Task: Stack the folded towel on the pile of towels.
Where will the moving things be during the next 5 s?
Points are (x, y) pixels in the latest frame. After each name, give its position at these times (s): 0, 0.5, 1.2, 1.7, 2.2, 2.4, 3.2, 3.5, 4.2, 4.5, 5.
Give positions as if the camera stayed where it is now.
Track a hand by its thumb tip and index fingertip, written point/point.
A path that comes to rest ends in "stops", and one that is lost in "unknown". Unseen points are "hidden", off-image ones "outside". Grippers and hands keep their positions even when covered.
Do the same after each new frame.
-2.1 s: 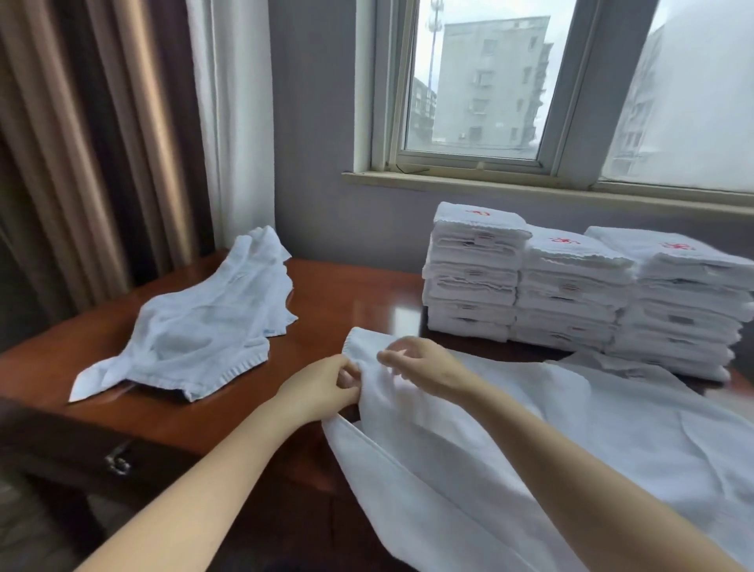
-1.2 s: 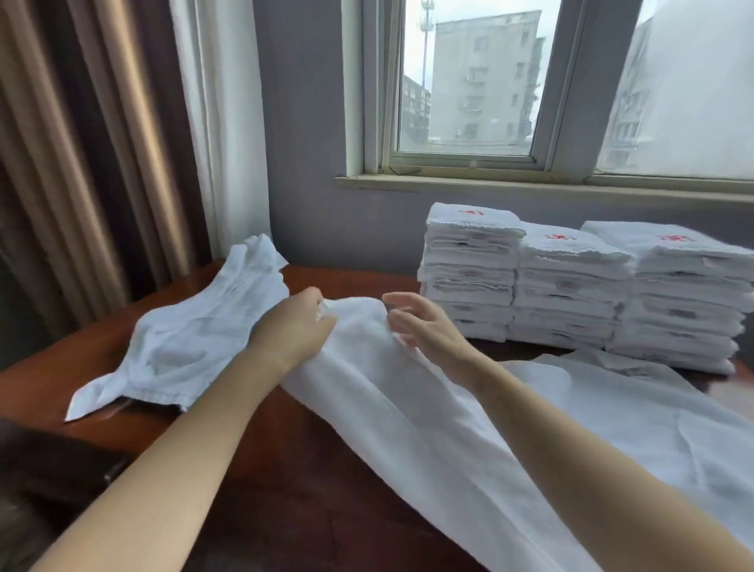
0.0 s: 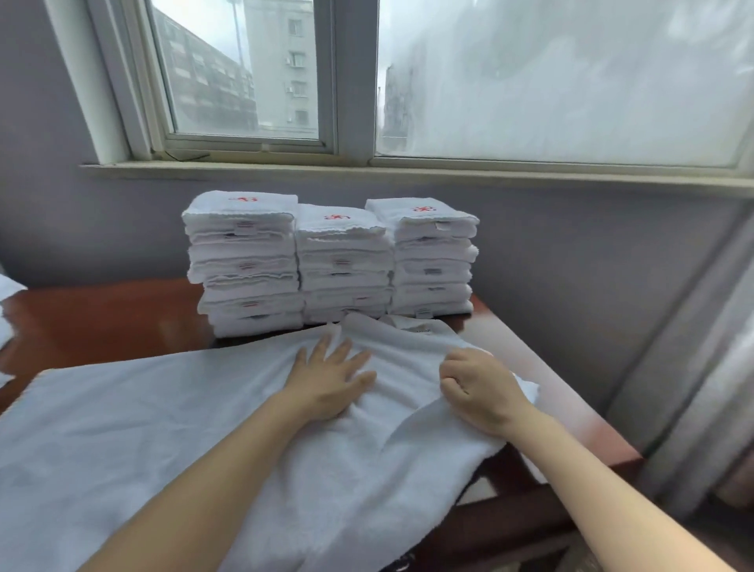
white towel with red flower emblem: (265, 442) (276, 445) (321, 440) (348, 416) (371, 400) (375, 401) (366, 405) (346, 425) (305, 451) (310, 421) (315, 424)
left hand: (370, 372)/(368, 348) (370, 364)/(364, 364) (418, 397)/(420, 363) (411, 347)/(409, 334) (399, 321)/(394, 333) (400, 325)/(393, 326) (404, 305)/(391, 298) (433, 366)/(423, 357) (381, 398)/(380, 387) (390, 369)/(396, 358) (273, 348)/(281, 342)
right hand: (448, 376)/(460, 394) (482, 362)/(482, 376) (456, 393)/(476, 366) (471, 336)/(471, 308) (474, 310)/(467, 314) (481, 304)/(471, 306) (530, 280)/(521, 275) (552, 317)/(538, 309) (403, 387)/(393, 366) (414, 362)/(408, 343) (349, 346)/(343, 327)

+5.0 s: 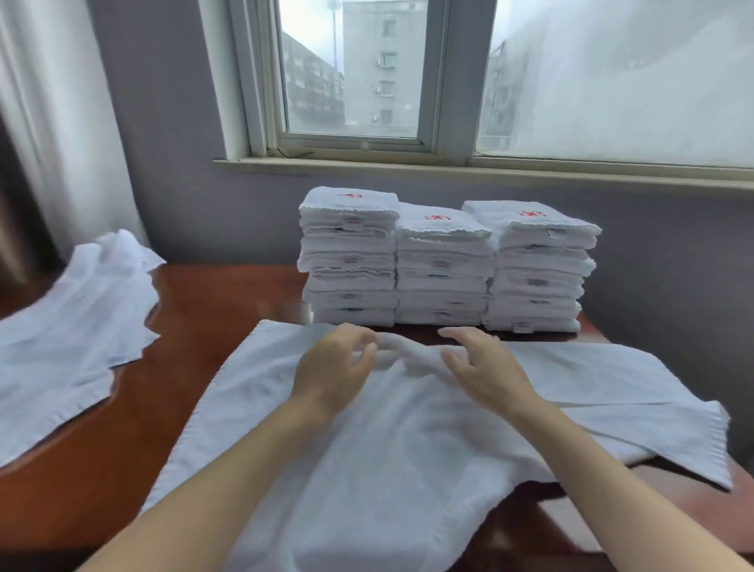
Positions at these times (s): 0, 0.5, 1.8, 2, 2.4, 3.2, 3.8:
white towel with red flower emblem: (406, 425) (399, 421) (346, 406) (363, 421) (368, 422) (379, 421) (379, 421)
left hand: (372, 342)/(378, 337) (245, 337)/(242, 328) (202, 281)/(209, 263) (177, 320)/(173, 298) (200, 347)/(184, 337) (233, 362)/(240, 347) (503, 425)/(491, 403)
right hand: (445, 351)/(439, 331) (333, 331)/(345, 349) (326, 282)/(321, 281) (277, 365)/(276, 357) (282, 375)/(270, 369) (301, 378)/(269, 381) (562, 432)/(538, 396)

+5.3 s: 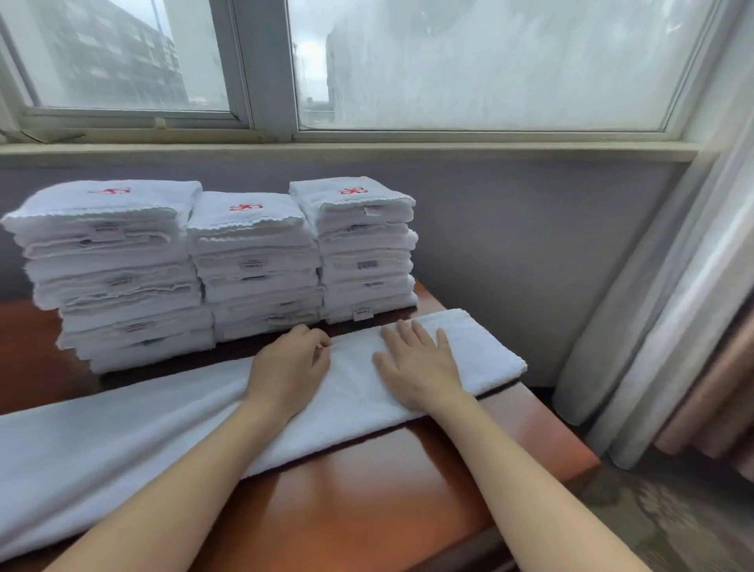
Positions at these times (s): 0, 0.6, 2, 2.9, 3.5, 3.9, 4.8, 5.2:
white towel with red flower emblem: (259, 413) (223, 455) (240, 428) (226, 445) (231, 439) (230, 439) (321, 413) (343, 406)
left hand: (324, 347)/(327, 343) (260, 402)/(253, 372) outside outside outside outside (151, 372)/(159, 337) (224, 418)/(212, 379)
right hand: (380, 350)/(384, 325) (362, 382)/(353, 358) outside outside outside outside (228, 410)/(220, 392) (296, 376)/(291, 322)

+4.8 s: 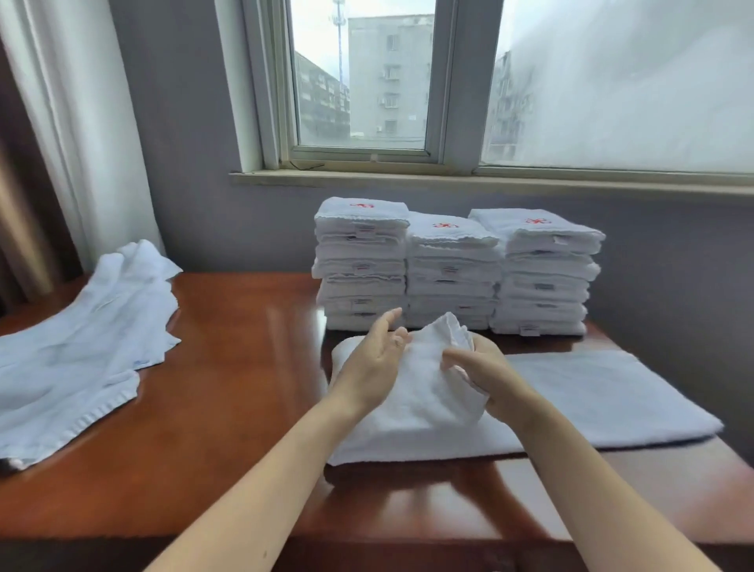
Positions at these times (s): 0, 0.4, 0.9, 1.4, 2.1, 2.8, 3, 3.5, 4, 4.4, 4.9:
white towel with red flower emblem: (495, 401) (503, 406) (434, 407) (407, 407) (381, 407) (384, 395) (364, 392) (310, 400) stops
left hand: (402, 328)/(400, 308) (424, 380)/(411, 350) (342, 386)/(340, 352) (366, 385)/(363, 357) (503, 400)/(498, 366) (442, 284)/(471, 287) (367, 267)/(400, 276) (233, 314)/(271, 331) (252, 376)/(233, 340) (256, 349)/(266, 318) (260, 369)/(276, 351)
right hand: (446, 368)/(434, 356) (482, 363)/(481, 320) (368, 386)/(378, 356) (404, 384)/(408, 361) (525, 378)/(537, 356) (445, 301)/(467, 255) (374, 283)/(396, 238) (248, 339)/(272, 302) (321, 341)/(302, 325) (284, 398)/(311, 366) (302, 386)/(318, 359)

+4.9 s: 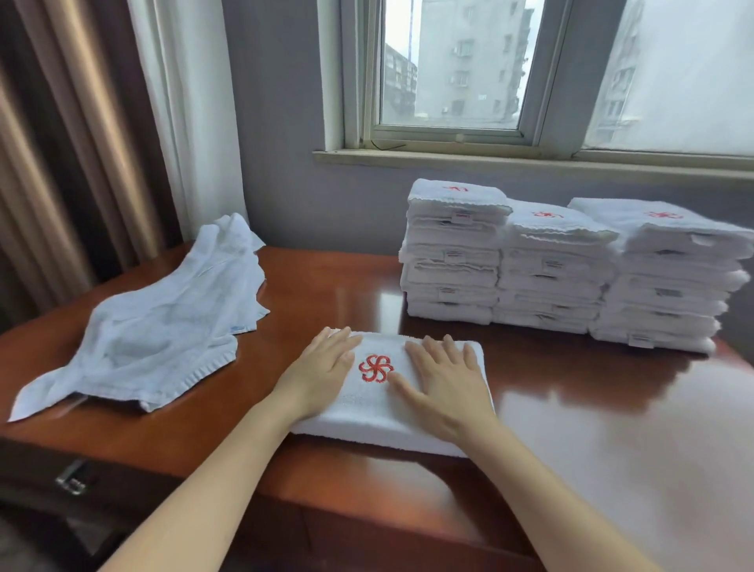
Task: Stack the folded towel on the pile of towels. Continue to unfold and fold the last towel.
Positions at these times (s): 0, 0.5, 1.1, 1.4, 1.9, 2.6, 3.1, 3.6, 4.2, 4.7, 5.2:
white towel with red flower emblem: (395, 392) (389, 378) (422, 392) (442, 395) (444, 394) (443, 386) (504, 253) (548, 177) (527, 228) (520, 219) (539, 203)
left hand: (349, 349)/(362, 332) (348, 354)/(357, 333) (408, 400)/(375, 417) (420, 422)/(404, 423) (409, 435)/(428, 381) (400, 437)/(425, 364) (470, 275)/(499, 194) (530, 160)/(548, 106) (516, 203)/(520, 193) (532, 199)/(521, 180) (346, 269)/(334, 228)
right hand: (393, 372)/(405, 345) (420, 440)/(414, 424) (507, 412)/(508, 408) (536, 415)/(518, 383) (532, 446)/(516, 374) (542, 463)/(520, 380) (635, 302)/(633, 213) (657, 176)/(656, 118) (607, 208)/(589, 200) (577, 196)/(565, 181) (377, 262)/(352, 232)

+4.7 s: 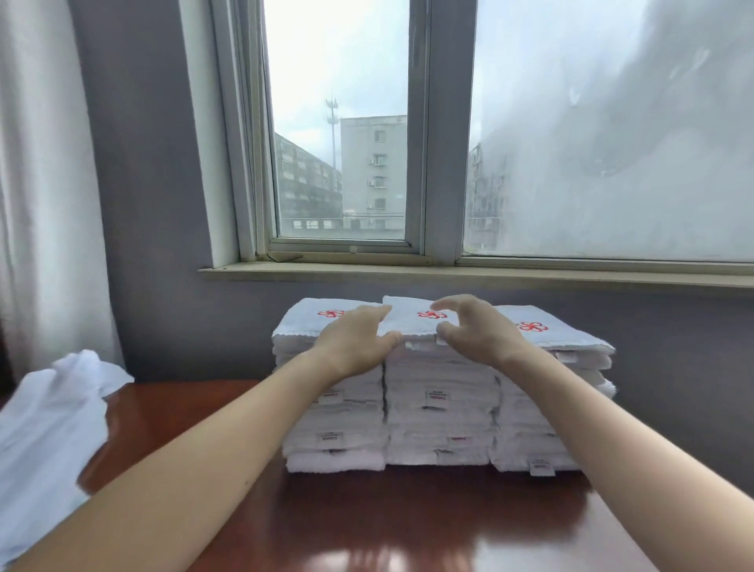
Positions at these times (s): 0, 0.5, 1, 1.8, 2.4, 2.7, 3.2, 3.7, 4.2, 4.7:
white towel with red flower emblem: (422, 321) (433, 306) stops
white towel with dark emblem: (47, 436) (47, 436) (47, 436) outside outside outside outside outside outside outside
left hand: (398, 329)/(390, 307) (166, 452)/(162, 390) outside outside (279, 530)/(284, 522) (398, 570)/(403, 560) (304, 531)/(310, 503) outside/(284, 546) outside outside/(472, 539)
right hand: (441, 324)/(431, 305) (204, 441)/(179, 398) outside outside (352, 451)/(354, 484) (478, 494)/(490, 521) outside/(367, 520) outside/(351, 547) (528, 554)/(534, 540) outside/(513, 524)

